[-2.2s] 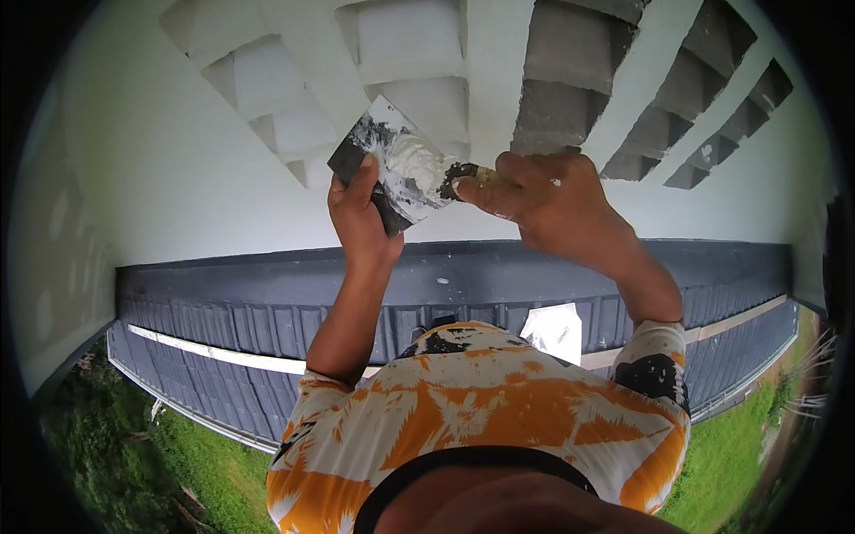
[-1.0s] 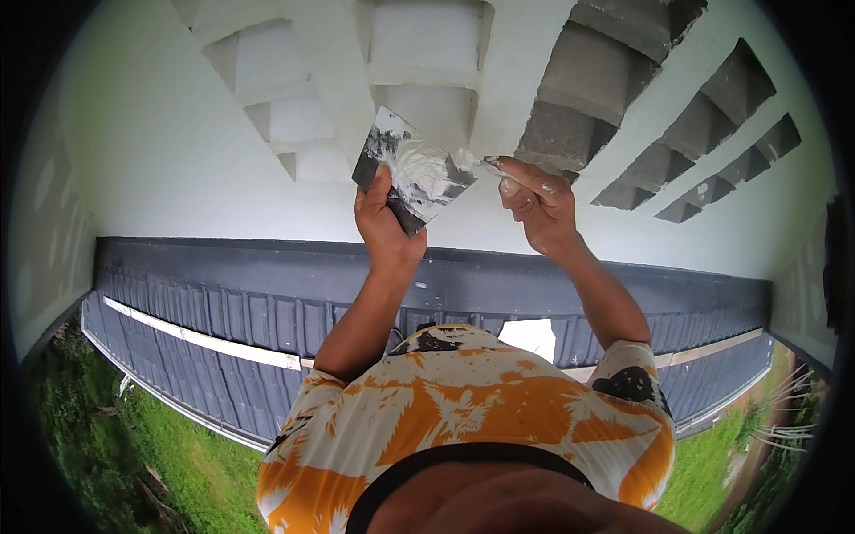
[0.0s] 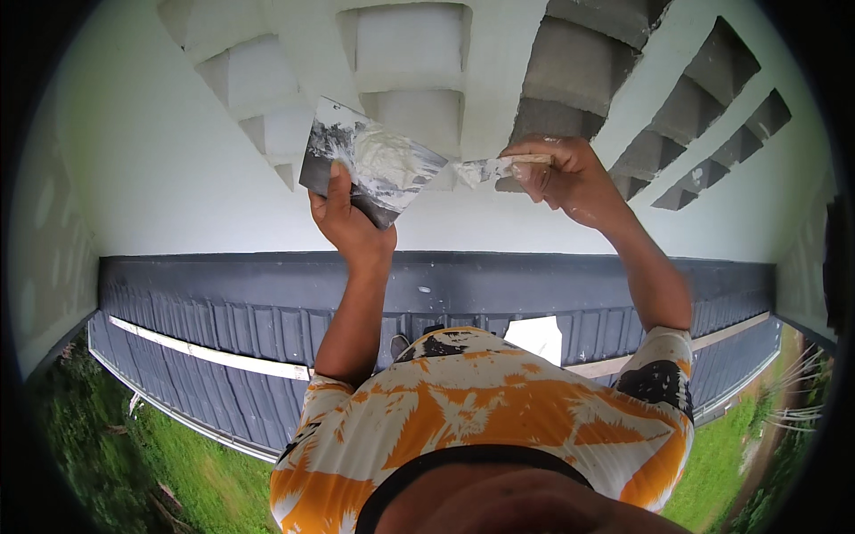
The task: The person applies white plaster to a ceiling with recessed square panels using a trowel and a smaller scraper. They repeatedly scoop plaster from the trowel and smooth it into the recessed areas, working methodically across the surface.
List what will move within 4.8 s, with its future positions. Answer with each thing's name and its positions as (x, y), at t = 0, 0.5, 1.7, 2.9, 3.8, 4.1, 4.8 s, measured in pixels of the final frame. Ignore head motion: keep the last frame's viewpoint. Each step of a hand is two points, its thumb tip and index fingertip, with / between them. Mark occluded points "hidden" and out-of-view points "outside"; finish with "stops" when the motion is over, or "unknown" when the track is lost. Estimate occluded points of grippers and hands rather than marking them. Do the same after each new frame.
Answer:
flat rectangular metal trowel plate with plaster: (370, 162) (358, 199) (310, 251) (294, 255) (295, 263) (300, 258) (292, 264)
small plaster-covered scraper: (494, 168) (600, 54) outside outside outside outside outside
left hand: (337, 165)/(332, 148) (330, 201)/(333, 171) (291, 254)/(292, 225) (273, 258)/(280, 231) (279, 260)/(284, 242) (283, 256)/(288, 238) (278, 264)/(280, 238)
right hand: (516, 171)/(502, 168) (608, 75)/(599, 68) outside outside outside outside outside

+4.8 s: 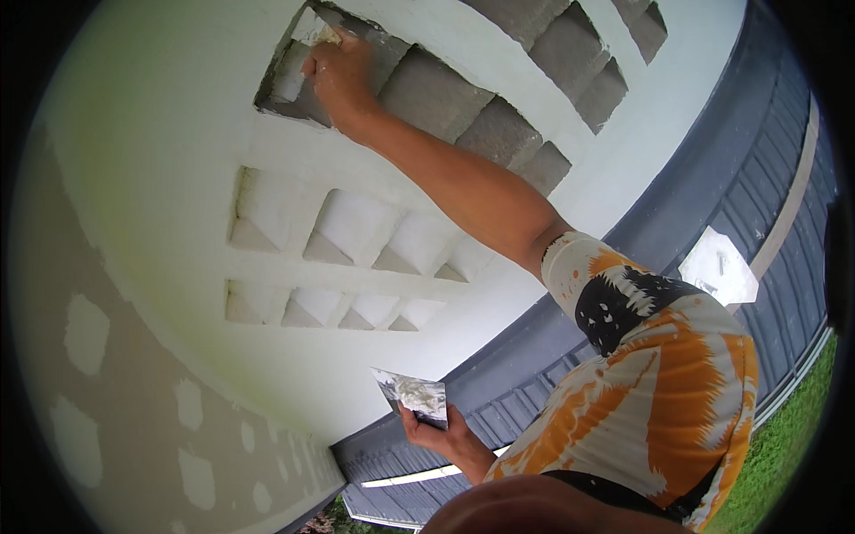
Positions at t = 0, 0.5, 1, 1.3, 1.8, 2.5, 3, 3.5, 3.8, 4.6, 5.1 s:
flat rectangular metal trowel plate with plaster: (413, 398) (413, 391) (415, 392) (415, 388) (417, 390) (419, 388) (427, 330) (422, 302) (425, 300) (419, 309) (420, 311)
small plaster-covered scraper: (319, 32) (315, 20) (317, 14) (332, 40) (315, 13) (310, 32) (412, 305) (467, 271) (462, 294) (468, 292) (438, 274)
left hand: (402, 405)/(396, 388) (402, 399)/(397, 382) (401, 400)/(398, 385) (402, 396)/(397, 380) (404, 398)/(399, 381) (406, 395)/(404, 381) (421, 330)/(419, 312) (398, 314)/(391, 297) (402, 307)/(398, 296) (403, 319)/(399, 311) (404, 324)/(401, 312)
right hand: (316, 57)/(309, 50) (312, 41)/(299, 36) (309, 32)/(302, 14) (326, 59)/(330, 37) (308, 29)/(299, 21) (303, 51)/(294, 41) (445, 302)/(409, 301) (505, 256)/(463, 273) (495, 281)/(468, 294) (484, 280)/(469, 288) (472, 262)/(435, 284)

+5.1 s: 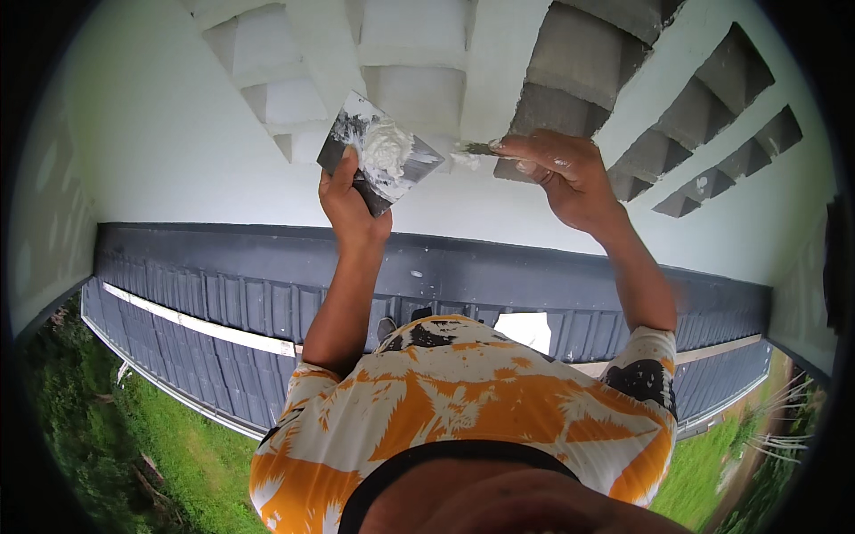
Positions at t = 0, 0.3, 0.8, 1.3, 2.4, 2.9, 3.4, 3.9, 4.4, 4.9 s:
flat rectangular metal trowel plate with plaster: (378, 152) (405, 166) (402, 156) (398, 150) (326, 218) (317, 219) (324, 210) (372, 143) (375, 139) (339, 168)
small plaster-covered scraper: (490, 150) (478, 170) (532, 158) (479, 183) outside outside (572, 5) (517, 147) (464, 169) outside
left hand: (350, 148)/(353, 134) (371, 160)/(377, 145) (371, 152)/(370, 135) (376, 146)/(370, 136) (304, 215)/(303, 201) (295, 215)/(302, 199) (308, 208)/(319, 194) (340, 134)/(341, 119) (345, 140)/(332, 116) (311, 161)/(305, 142)
right hand: (521, 174)/(493, 156) (508, 180)/(488, 165) (545, 181)/(540, 161) (514, 207)/(492, 192) outside outside (569, 29)/outside (544, 178)/(522, 151) (506, 191)/(477, 172) outside

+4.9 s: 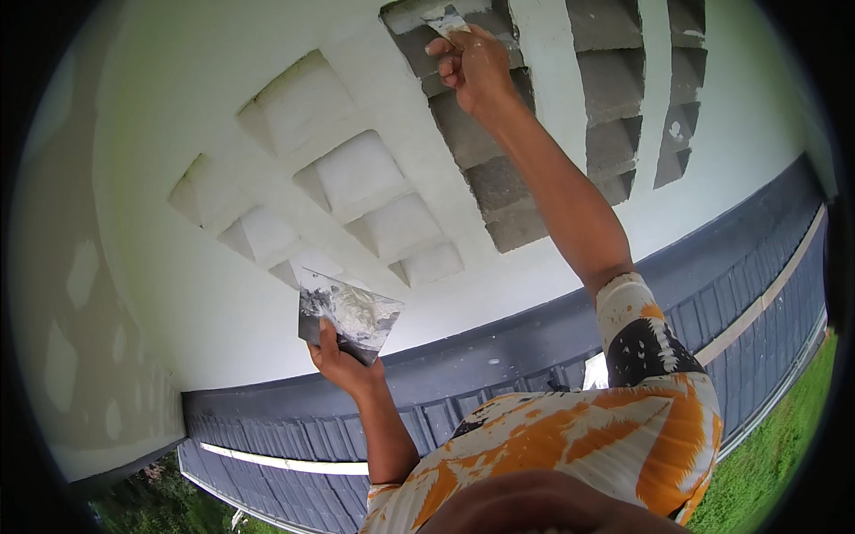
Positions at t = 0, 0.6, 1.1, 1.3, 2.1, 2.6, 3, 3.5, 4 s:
flat rectangular metal trowel plate with plaster: (347, 316) (342, 344) stops
small plaster-covered scraper: (452, 25) (450, 13) (449, 4) (416, 11) (450, 3) (433, 19) outside (424, 17) outside
left hand: (324, 319)/(317, 307) (321, 347)/(316, 336) (320, 345)/(319, 332) stops
right hand: (454, 36)/(443, 34) (426, 15)/(422, 12) (437, 16)/(433, 5) (404, 28)/(402, 14) (428, 10)/(438, 1) (415, 37)/(420, 26) (403, 11)/outside (411, 35)/(426, 15) (404, 7)/outside

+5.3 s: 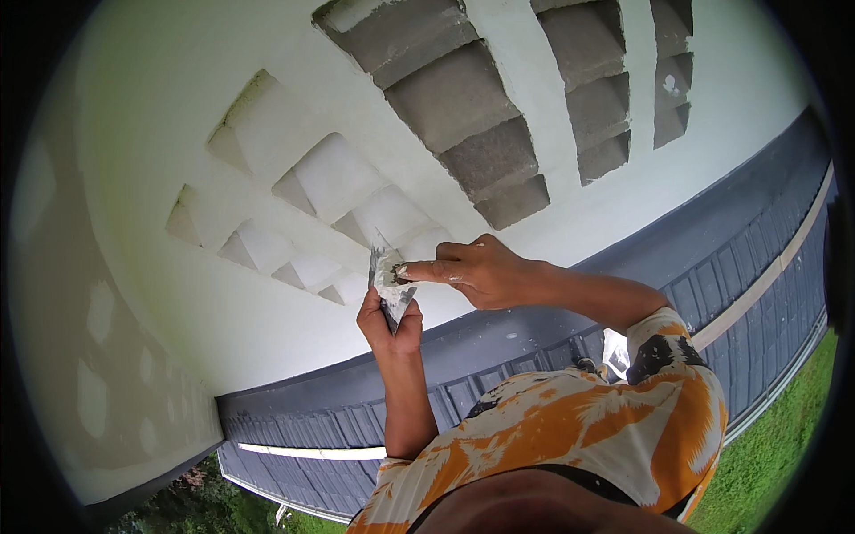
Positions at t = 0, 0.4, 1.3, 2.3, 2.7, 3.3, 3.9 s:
flat rectangular metal trowel plate with plaster: (386, 283) (402, 263) (378, 266) (389, 282) (369, 291) (340, 319) (365, 364)
small plaster-covered scraper: (405, 274) (491, 228) (479, 245) (441, 263) (435, 277) (417, 161) (363, 8)
left hand: (376, 281)/(379, 271) (374, 265)/(375, 247) (357, 274)/(352, 264) (370, 290)/(366, 277) (355, 298)/(348, 287) (320, 327)/(315, 316) (349, 368)/(346, 359)
right hand: (449, 273)/(406, 268) (533, 239)/(490, 232) (497, 255)/(474, 257) (476, 264)/(437, 258) (475, 265)/(435, 273) (434, 178)/(417, 176) (370, 10)/(363, 15)

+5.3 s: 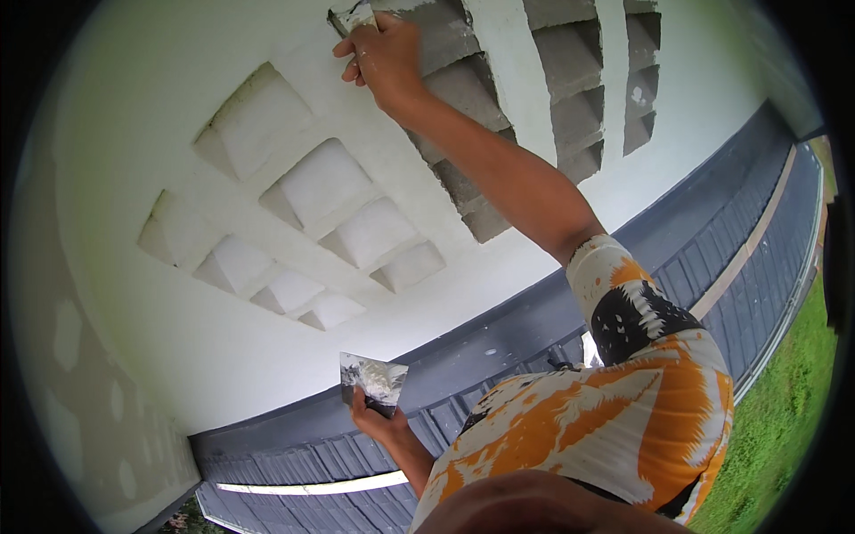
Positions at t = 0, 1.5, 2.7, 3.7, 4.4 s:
flat rectangular metal trowel plate with plaster: (371, 383) (351, 295) (400, 308) (401, 310) (414, 299)
small plaster-covered scraper: (358, 20) (460, 256) (445, 286) (452, 247) (440, 267)
left hand: (354, 389)/(354, 378) (325, 306)/(320, 294) (399, 335)/(385, 314) (376, 311)/(376, 298) (411, 312)/(403, 300)
right hand: (358, 36)/(353, 41) (472, 268)/(457, 262) (472, 278)/(456, 285) (473, 253)/(446, 242) (467, 257)/(441, 261)

